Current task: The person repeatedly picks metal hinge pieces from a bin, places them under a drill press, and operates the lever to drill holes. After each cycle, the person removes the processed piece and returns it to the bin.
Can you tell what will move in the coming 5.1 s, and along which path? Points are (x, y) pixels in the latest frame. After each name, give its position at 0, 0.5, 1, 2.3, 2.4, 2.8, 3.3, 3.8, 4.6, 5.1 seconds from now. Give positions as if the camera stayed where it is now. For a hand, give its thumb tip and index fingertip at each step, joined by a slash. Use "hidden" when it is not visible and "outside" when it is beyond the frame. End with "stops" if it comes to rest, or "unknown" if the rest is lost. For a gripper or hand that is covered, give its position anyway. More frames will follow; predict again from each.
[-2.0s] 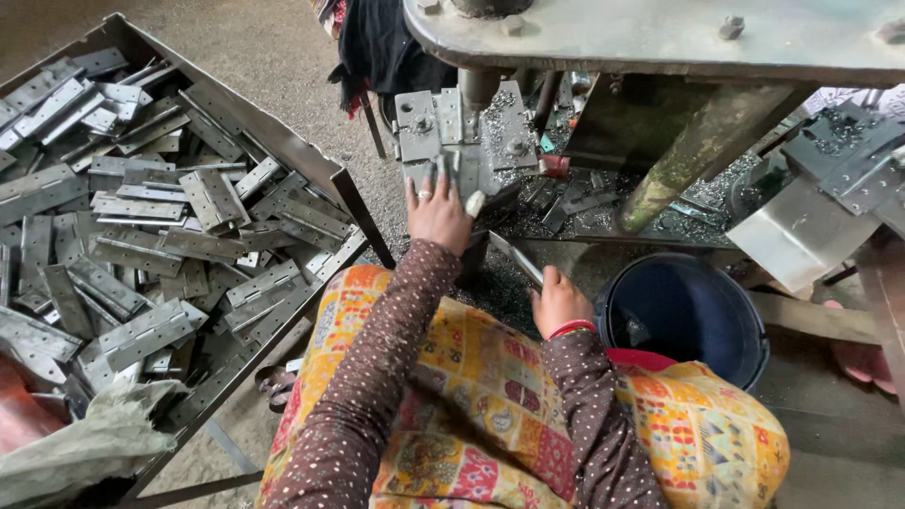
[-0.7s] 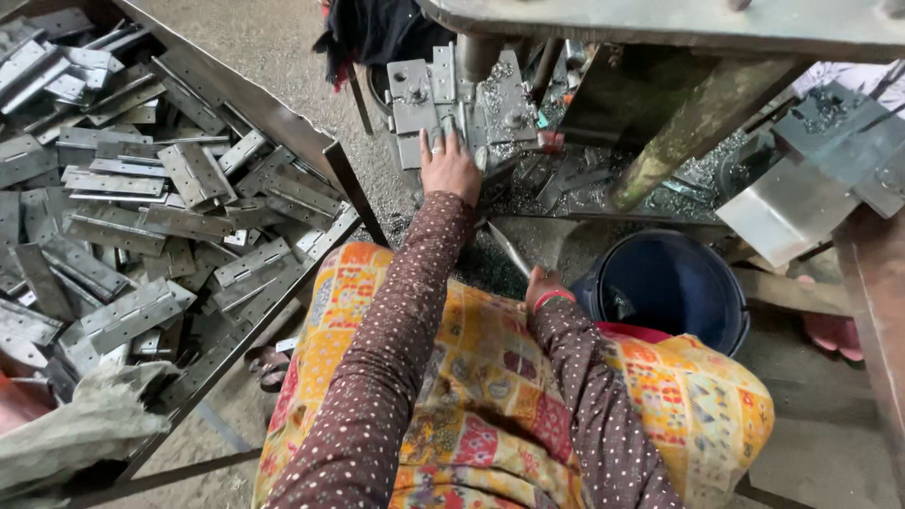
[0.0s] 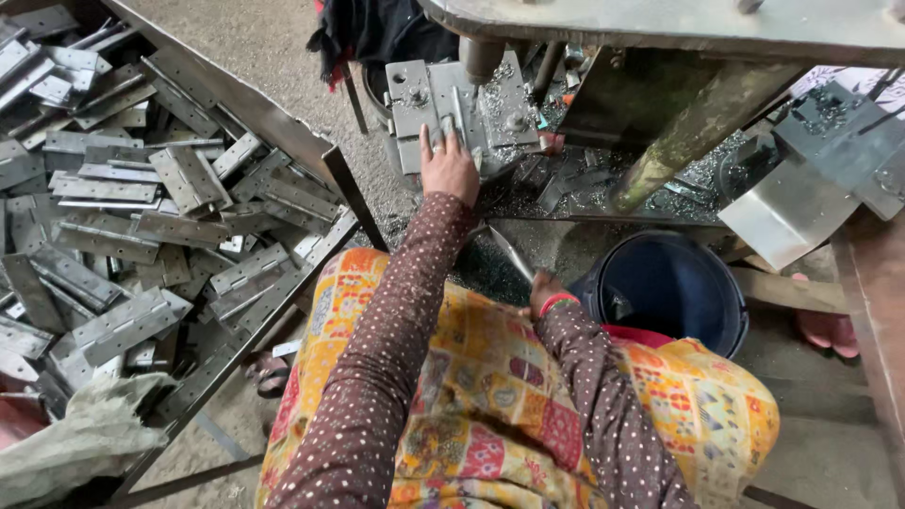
steel hinge: (458, 113) (446, 110) (454, 109) (456, 145) (450, 147) (465, 156) (458, 135) (453, 127) (456, 114) (452, 87)
left hand: (460, 165)/(458, 151) (459, 149)/(453, 138) (458, 147)/(457, 150) (455, 153)/(459, 140) (445, 160)/(444, 140) (463, 188)/(458, 162) (465, 175)/(454, 149) (457, 160)/(452, 147) (459, 159)/(462, 150) (453, 143)/(455, 136)
right hand: (522, 310)/(543, 279) (518, 320)/(541, 287) (530, 313)/(550, 290) (532, 267)/(542, 249) (531, 269)/(540, 249) (530, 270)/(540, 252) (525, 314)/(540, 283) (525, 313)/(546, 284) (525, 318)/(548, 287) (532, 295)/(541, 283)

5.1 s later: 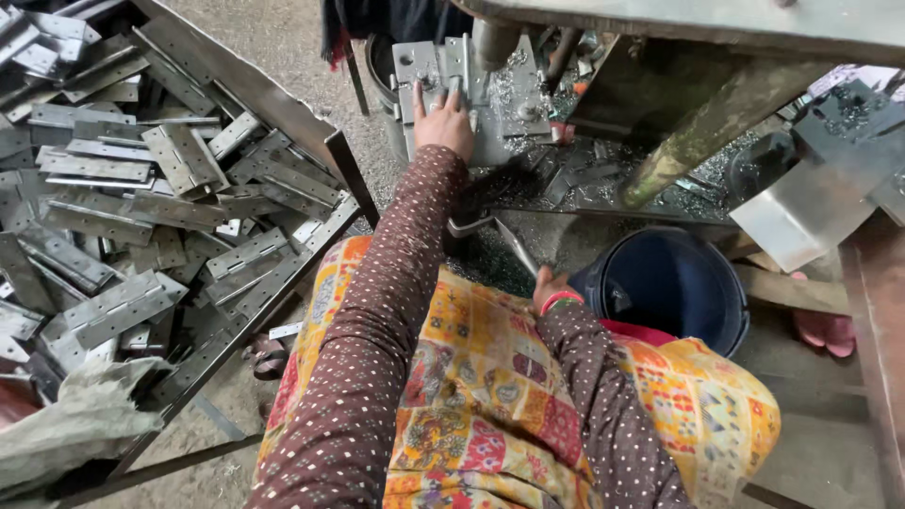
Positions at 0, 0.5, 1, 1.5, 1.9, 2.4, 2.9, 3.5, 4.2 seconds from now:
metal drill press lever: (516, 246) (527, 232) (525, 227) (522, 237) (520, 236) (521, 234) (516, 244) stops
steel hinge: hidden hidden (240, 232) (277, 165) (459, 137) (473, 127) (468, 132) (460, 108) (465, 96)
left hand: (463, 127)/(465, 120) (285, 241)/(280, 221) (261, 266)/(252, 241) (266, 190)/(253, 182) (459, 172)/(459, 145) (485, 175)/(473, 145) (467, 165)/(465, 139) (466, 150)/(464, 138) (463, 144)/(465, 127)
right hand: (537, 285)/(546, 273) (541, 262)/(555, 241) (540, 257)/(554, 238) (536, 265)/(550, 248) (540, 270)/(552, 245) (538, 272)/(551, 250) (544, 281)/(556, 272) (525, 302)/(550, 271) (532, 294)/(557, 266)

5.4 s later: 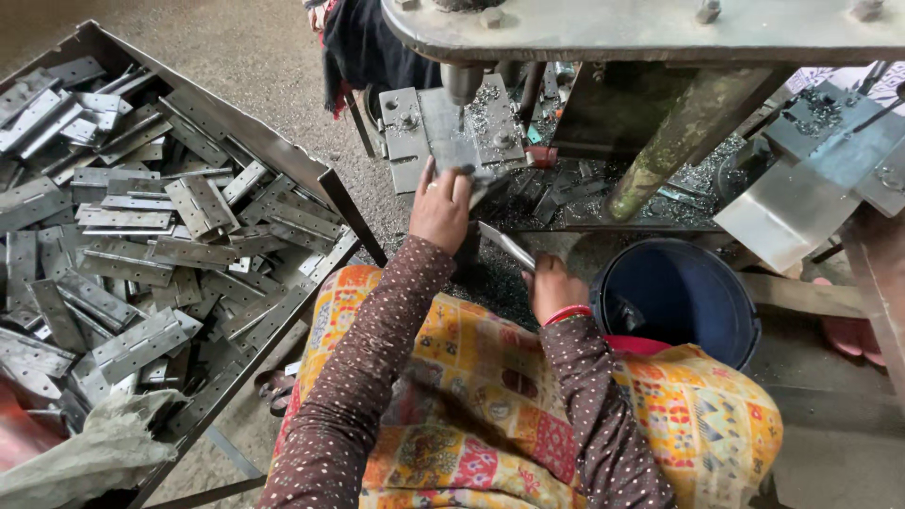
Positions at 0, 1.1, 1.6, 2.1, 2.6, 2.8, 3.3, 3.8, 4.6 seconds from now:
metal drill press lever: (508, 246) (508, 249) (509, 264) (512, 263) (511, 249) (511, 263) (509, 244) (516, 260) (519, 246)
steel hinge: (460, 175) (451, 154) (450, 148) (448, 144) (448, 136) (446, 118) (441, 112) stops
left hand: (465, 182)/(466, 179) (465, 188)/(448, 157) (465, 185)/(449, 162) (451, 172)/(446, 154) (451, 175)/(450, 163) (450, 155)/(449, 141) (446, 160)/(447, 149) (431, 174)/(428, 158) (279, 315)/(278, 289)
right hand: (524, 274)/(539, 259) (524, 276)/(537, 259) (538, 287)/(561, 293) (537, 293)/(552, 283) (532, 294)/(555, 275) (527, 302)/(552, 289) (529, 292)/(551, 268) (528, 305)/(549, 286) (537, 274)/(553, 259)

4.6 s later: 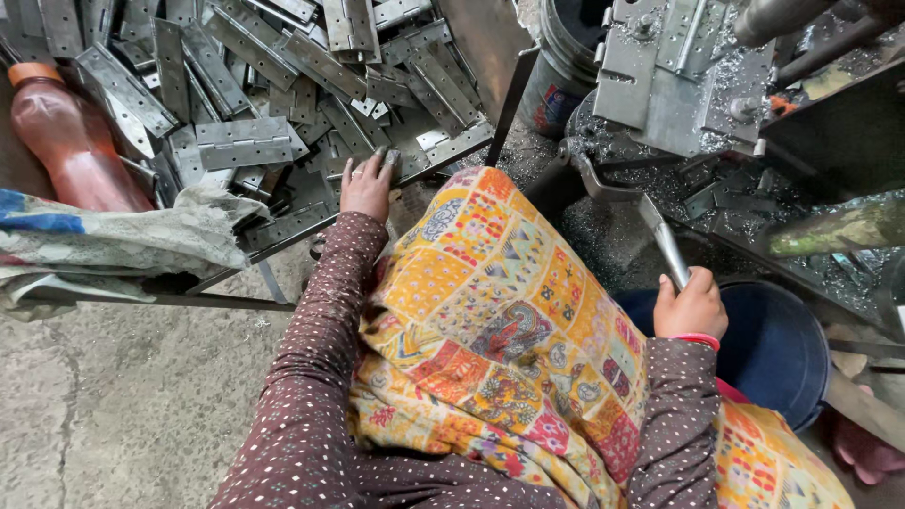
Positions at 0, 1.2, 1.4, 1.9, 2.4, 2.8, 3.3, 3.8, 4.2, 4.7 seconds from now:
metal drill press lever: (663, 240) (655, 245) (658, 243) (641, 245) (643, 231) (624, 242) (622, 261) (639, 237) (629, 249) (659, 241)
steel hinge: (690, 35) (690, 35) (690, 35) (680, 37) (687, 17) hidden hidden hidden hidden hidden
steel hinge: (365, 170) (654, 104) (655, 110) (664, 108) (667, 91) (673, 66) (670, 68) (676, 47) (680, 41) (671, 157)
left hand: (381, 180)/(393, 152) (634, 133)/(655, 98) (625, 153)/(631, 116) (653, 142)/(653, 114) (644, 135)/(645, 115) (647, 129)/(643, 112) (647, 121)/(650, 106) (648, 106)/(643, 104) (652, 97)/(646, 99) (650, 178)/(659, 165)
right hand: (664, 277)/(693, 273) (653, 283)/(681, 281) (653, 280)/(680, 280) (640, 299)/(666, 290) (645, 287)/(669, 281) (611, 303)/(641, 287) (609, 313)/(648, 295) (632, 291)/(666, 279) (616, 307)/(648, 294) (658, 278)/(682, 281)

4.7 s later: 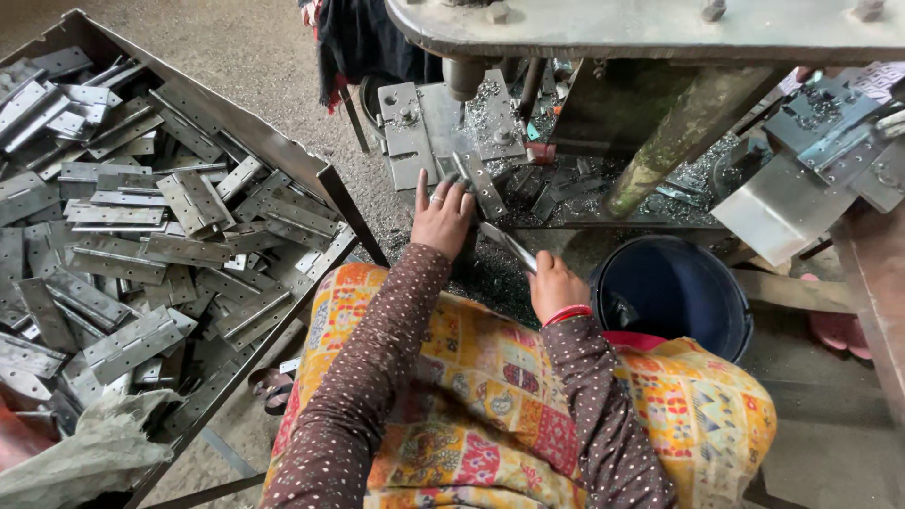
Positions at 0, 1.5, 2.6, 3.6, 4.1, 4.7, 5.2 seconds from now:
steel hinge: (470, 185) (450, 151) (444, 124) (437, 117) (436, 107) stops
steel hinge: (257, 318) (257, 318) (257, 318) (257, 318) (257, 318) (265, 316) (248, 283)
left hand: (465, 207)/(466, 194) (461, 183)/(450, 161) (452, 172)/(448, 157) (445, 164)/(447, 156) (415, 188)/(415, 165) (279, 322)/(255, 299) (263, 299)/(256, 286)
right hand: (529, 274)/(545, 267) (536, 280)/(545, 274) (525, 326)/(544, 292) (523, 295)/(546, 267) (528, 304)/(547, 280) (539, 270)/(549, 255) (532, 278)/(542, 262)

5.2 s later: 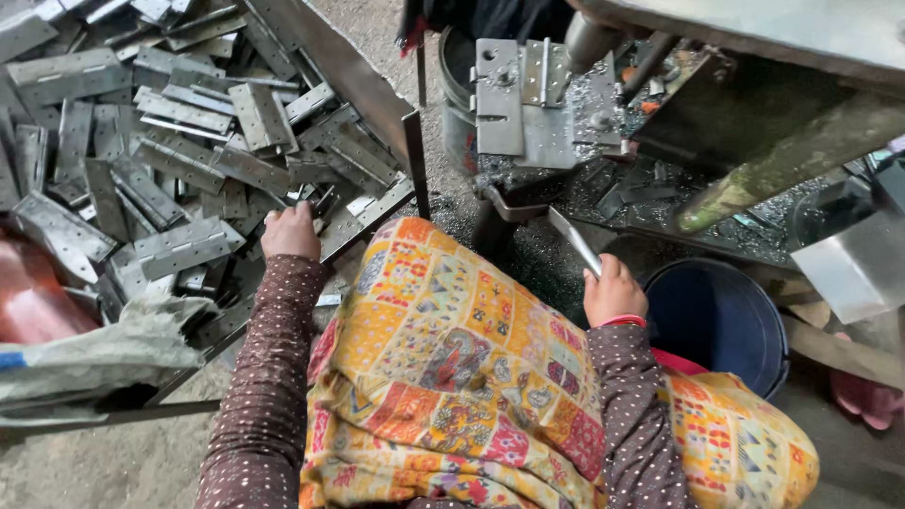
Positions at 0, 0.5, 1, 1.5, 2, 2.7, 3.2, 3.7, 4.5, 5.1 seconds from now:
metal drill press lever: (575, 240) (571, 241) (571, 241) (571, 241) (563, 252) (566, 235) (567, 244) (558, 252) (563, 247) (568, 236)
steel hinge: (308, 205) (525, 117) (558, 133) (557, 125) (550, 127) (546, 103) (551, 88) (551, 82) (545, 73) (576, 152)
left hand: (312, 224)/(307, 210) (532, 163)/(510, 133) (552, 179)/(541, 142) (557, 167)/(544, 142) (538, 164)/(535, 141) (533, 145)/(533, 127) (534, 138)/(534, 127) (534, 144)/(532, 137) (526, 117)/(525, 119) (544, 158)/(545, 153)
right hand: (587, 272)/(603, 258) (581, 274)/(599, 261) (584, 274)/(602, 266) (585, 277)/(602, 263) (574, 304)/(594, 287) (571, 284)/(600, 265) (565, 298)/(598, 270) (557, 312)/(585, 285) (565, 294)/(592, 273) (580, 270)/(599, 259)

